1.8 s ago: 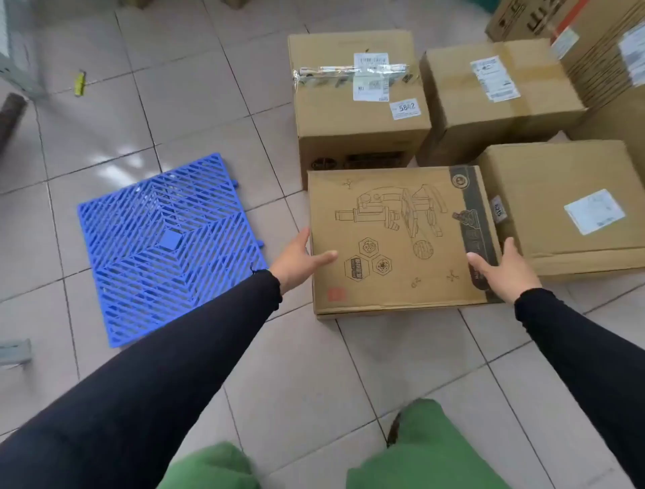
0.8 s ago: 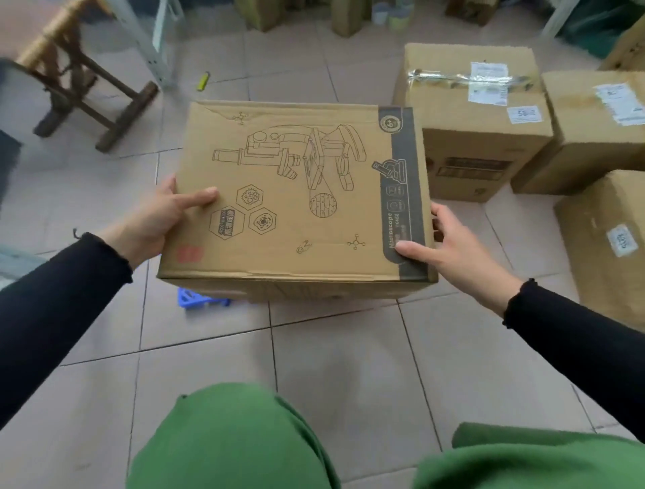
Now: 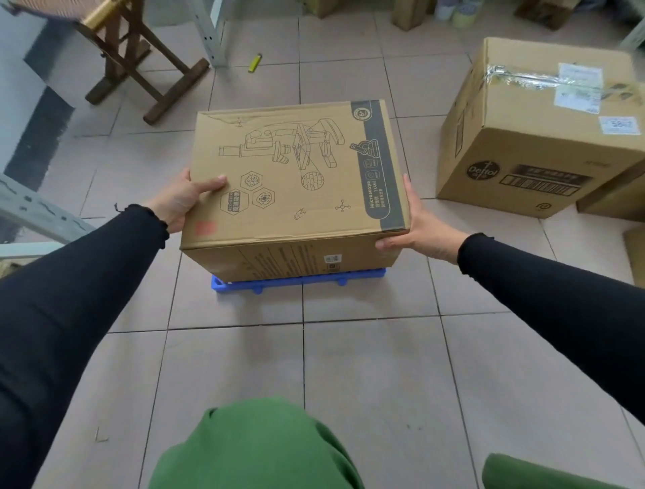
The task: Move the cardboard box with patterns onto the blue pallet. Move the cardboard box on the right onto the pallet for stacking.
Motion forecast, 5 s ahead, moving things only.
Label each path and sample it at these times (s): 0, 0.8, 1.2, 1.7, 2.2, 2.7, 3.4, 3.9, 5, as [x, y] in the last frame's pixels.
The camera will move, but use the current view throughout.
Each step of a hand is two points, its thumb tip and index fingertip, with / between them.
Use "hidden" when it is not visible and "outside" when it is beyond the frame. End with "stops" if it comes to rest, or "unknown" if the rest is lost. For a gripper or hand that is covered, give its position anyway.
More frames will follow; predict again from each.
cardboard box with microscope drawing: [295, 187] [305, 259] stops
worn flat cardboard box with white label: [637, 254] [637, 254] [637, 254] [637, 254] outside outside outside [272, 112] [276, 166]
left hand: [227, 182]/[220, 173] [322, 172]/[319, 127] [549, 196]/[556, 154] outside outside outside outside [182, 84]/[172, 73] [325, 72]/[315, 17]
right hand: [377, 249]/[404, 178] [471, 230]/[481, 184] [643, 258]/outside outside outside outside outside [410, 159]/[435, 121] [515, 167]/[536, 127]

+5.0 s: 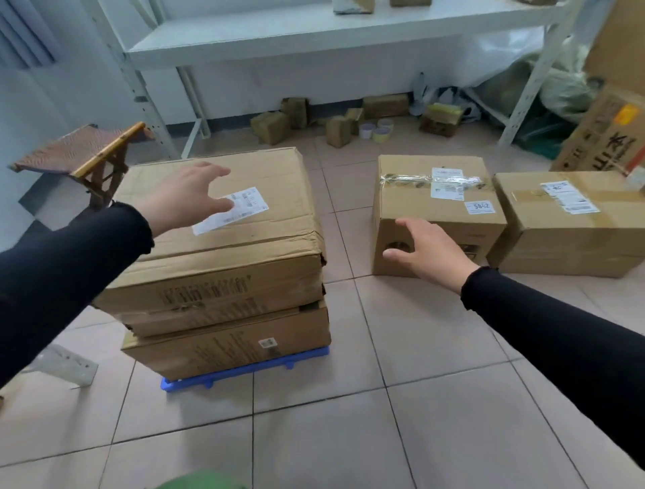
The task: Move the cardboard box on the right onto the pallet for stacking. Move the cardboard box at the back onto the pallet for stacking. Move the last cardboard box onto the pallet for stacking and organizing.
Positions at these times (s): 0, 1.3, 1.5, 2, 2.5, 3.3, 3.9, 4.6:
cardboard box with crossed brown tape: [569, 220] [575, 221] [572, 221] [584, 231] [551, 96] [194, 152] [200, 170] [198, 201]
left hand: [233, 203]/[226, 169] [549, 233]/[525, 219] [553, 228]/[524, 217] [554, 233]/[532, 222] [502, 93]/[492, 87] outside outside/[6, 155] [366, 107]/[357, 51]
right hand: [384, 251]/[398, 220] outside outside outside outside [288, 195]/[301, 151] [290, 212]/[302, 175] [438, 178]/[452, 129]

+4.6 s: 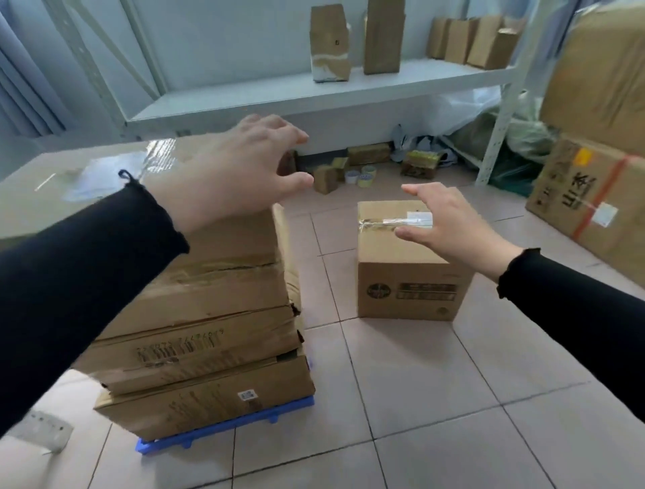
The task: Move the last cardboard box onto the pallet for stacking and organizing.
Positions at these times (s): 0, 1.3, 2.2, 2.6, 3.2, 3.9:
Dettol cardboard box: [411, 262] [418, 258] outside outside [38, 53] [105, 157]
left hand: [314, 174]/[308, 129] [383, 251]/[374, 247] outside outside outside outside
right hand: [395, 228]/[406, 184] [445, 284]/[463, 265] outside outside [145, 43]/outside [214, 198]/[235, 138]

